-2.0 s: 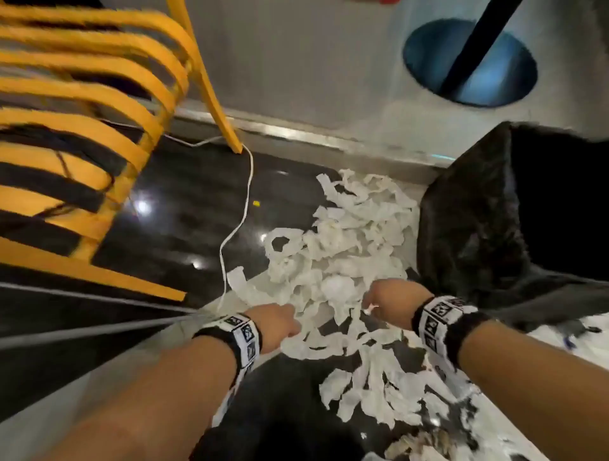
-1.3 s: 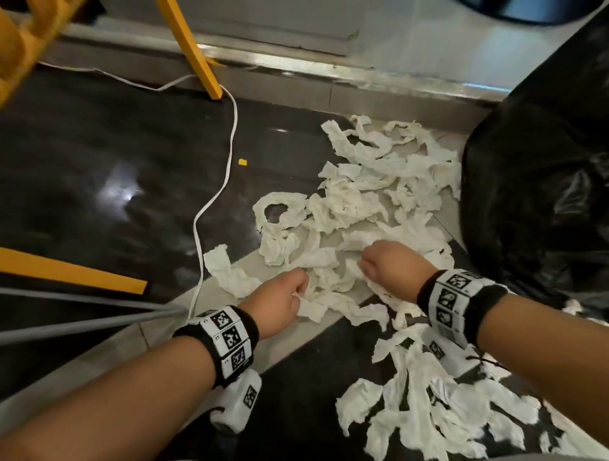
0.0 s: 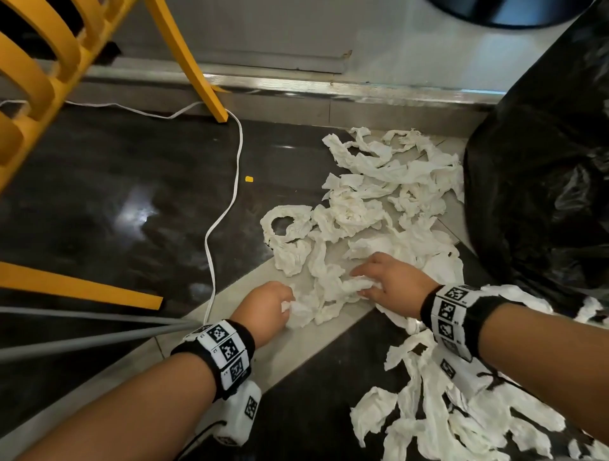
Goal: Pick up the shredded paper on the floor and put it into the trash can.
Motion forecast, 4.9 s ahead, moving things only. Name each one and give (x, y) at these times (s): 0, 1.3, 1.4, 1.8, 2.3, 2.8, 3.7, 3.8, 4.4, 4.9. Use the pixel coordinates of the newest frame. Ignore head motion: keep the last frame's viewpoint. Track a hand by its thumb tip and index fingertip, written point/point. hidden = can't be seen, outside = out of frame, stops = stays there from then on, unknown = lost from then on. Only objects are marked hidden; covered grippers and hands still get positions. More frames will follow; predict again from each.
bunch of white shredded paper: (344, 287) (323, 310) (328, 310) (329, 304) hidden outside hidden hidden hidden hidden
bunch of white shredded paper: (299, 310) (293, 342) (284, 333) (271, 311) (296, 187) outside hidden hidden hidden hidden
bunch of white shredded paper: (287, 238) (287, 238) (287, 238) (287, 238) (287, 238) (287, 238) (289, 234) (286, 233) (293, 216) (327, 231)
left hand: (286, 304)/(292, 298) (290, 340)/(286, 331) (281, 336)/(281, 328) (277, 305)/(266, 302) (310, 207)/(304, 197) outside (294, 285)/(309, 254) (289, 281)/(296, 275) (290, 231)/(286, 225) (329, 242)/(320, 242)
right hand: (365, 289)/(347, 271) (338, 299)/(316, 289) (343, 302)/(329, 293) (340, 304)/(347, 300) unknown

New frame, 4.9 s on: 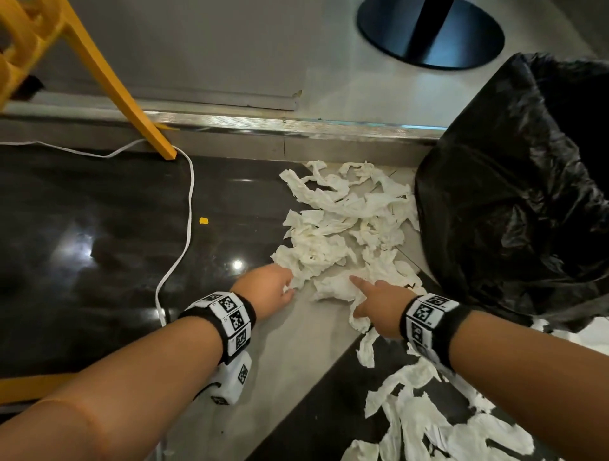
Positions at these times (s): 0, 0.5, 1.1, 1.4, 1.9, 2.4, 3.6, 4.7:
bunch of white shredded paper: (291, 273) (300, 283) (286, 302) (285, 316) (281, 315) (284, 316) (287, 319) (297, 302)
bunch of white shredded paper: (347, 288) (372, 285) (399, 276) (388, 329) (370, 326) (371, 325) (384, 320) outside
left hand: (294, 287)/(284, 288) (288, 300)/(288, 298) (282, 311)/(286, 294) (282, 318)/(281, 317) (281, 325)/(274, 310) (282, 316)/(280, 313) (273, 316)/(265, 314) (305, 311)/(295, 301)
right hand: (386, 316)/(350, 313) (363, 286)/(370, 283) (370, 283)/(390, 283) (387, 328)/(377, 323) (393, 335)/(379, 326) (385, 317)/(376, 313) (404, 310)/(396, 301) outside

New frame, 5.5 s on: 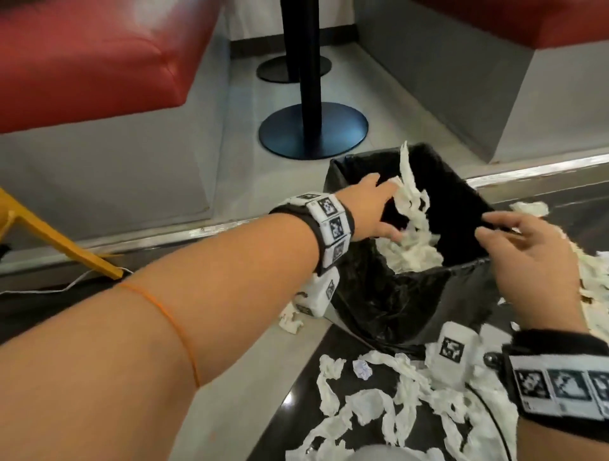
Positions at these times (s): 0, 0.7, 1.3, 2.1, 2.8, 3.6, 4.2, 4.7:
bunch of white shredded paper: (243, 284) (243, 284) (257, 304) (258, 302) (271, 312) (269, 305) (254, 324) (244, 302)
bunch of white shredded paper: (288, 293) (288, 293) (292, 309) (288, 308) (292, 290) (297, 301) (288, 325) (337, 131)
left hand: (401, 236)/(395, 186) (238, 314)/(258, 295) (236, 295)/(242, 291) (250, 297)/(250, 291) (253, 312)/(258, 306) (247, 297)/(273, 267) (240, 316)/(242, 314) (242, 301)/(235, 301)
right hand: (481, 227)/(481, 212) (277, 284)/(272, 277) (296, 309)/(291, 297) (276, 337)/(278, 311) (293, 294)/(289, 271) (293, 298)/(291, 294) (281, 330)/(280, 328) (340, 134)/(342, 123)

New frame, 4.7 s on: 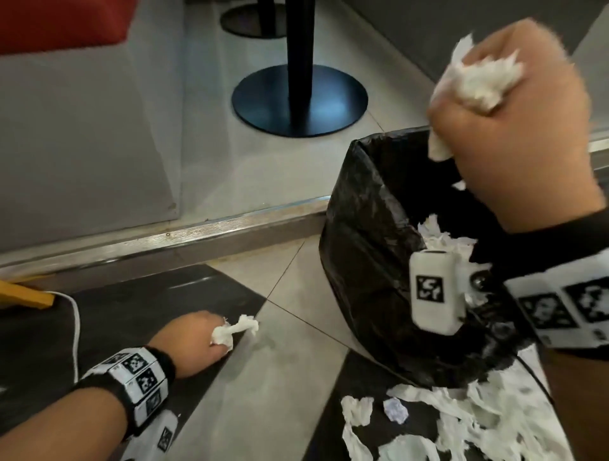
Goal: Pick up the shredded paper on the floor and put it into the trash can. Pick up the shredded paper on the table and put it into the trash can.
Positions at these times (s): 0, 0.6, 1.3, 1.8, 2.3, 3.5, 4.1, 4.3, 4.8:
bunch of white shredded paper: (232, 331) (416, 179) hidden hidden hidden hidden hidden hidden hidden
bunch of white shredded paper: (473, 86) (484, 267) hidden hidden hidden hidden hidden hidden hidden
bunch of white shredded paper: hidden hidden hidden hidden outside outside (442, 453) (441, 449) outside
left hand: (234, 341)/(224, 342) (422, 172)/(416, 181) (280, 354)/(283, 321) outside outside outside outside/(348, 457) outside outside
right hand: (437, 97)/(458, 72) (556, 149)/(568, 103) (400, 440)/(390, 436) outside outside outside outside/(428, 420) outside/(441, 433) outside

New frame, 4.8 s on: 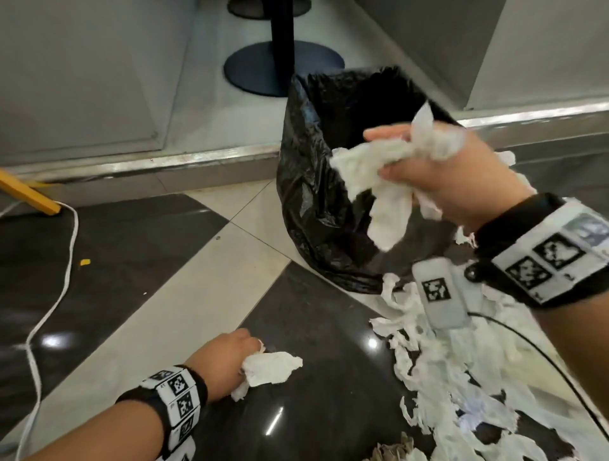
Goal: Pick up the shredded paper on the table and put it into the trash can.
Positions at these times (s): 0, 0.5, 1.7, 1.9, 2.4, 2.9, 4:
bunch of white shredded paper: (266, 368) (226, 316) hidden hidden hidden hidden hidden
bunch of white shredded paper: (390, 171) (366, 161) hidden hidden hidden hidden hidden
left hand: (248, 372)/(261, 353) (227, 340)/(228, 319) (384, 235)/(384, 199) (329, 316)/(332, 284) outside outside outside
right hand: (378, 169)/(366, 140) (370, 159)/(390, 104) (486, 392)/(459, 385) (458, 433)/(420, 417) outside/(429, 438) outside outside

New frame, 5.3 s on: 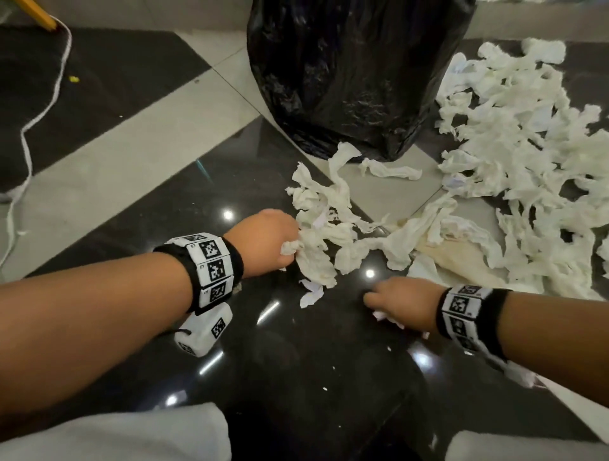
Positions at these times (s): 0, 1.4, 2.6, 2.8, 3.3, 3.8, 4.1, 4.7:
bunch of white and brown shredded paper: (301, 249) (215, 248) (294, 246) (250, 245) outside outside outside outside
bunch of white shredded paper: (388, 318) (325, 271) (360, 238) (349, 224) (403, 133) outside outside outside
left hand: (291, 250)/(280, 254) (210, 256)/(205, 243) (276, 252)/(277, 248) (239, 255)/(237, 254) (273, 0)/outside outside outside outside
right hand: (384, 312)/(372, 307) (331, 266)/(320, 260) (342, 223)/(328, 210) (337, 218)/(320, 189) (394, 134)/(415, 127) (564, 30)/outside outside outside

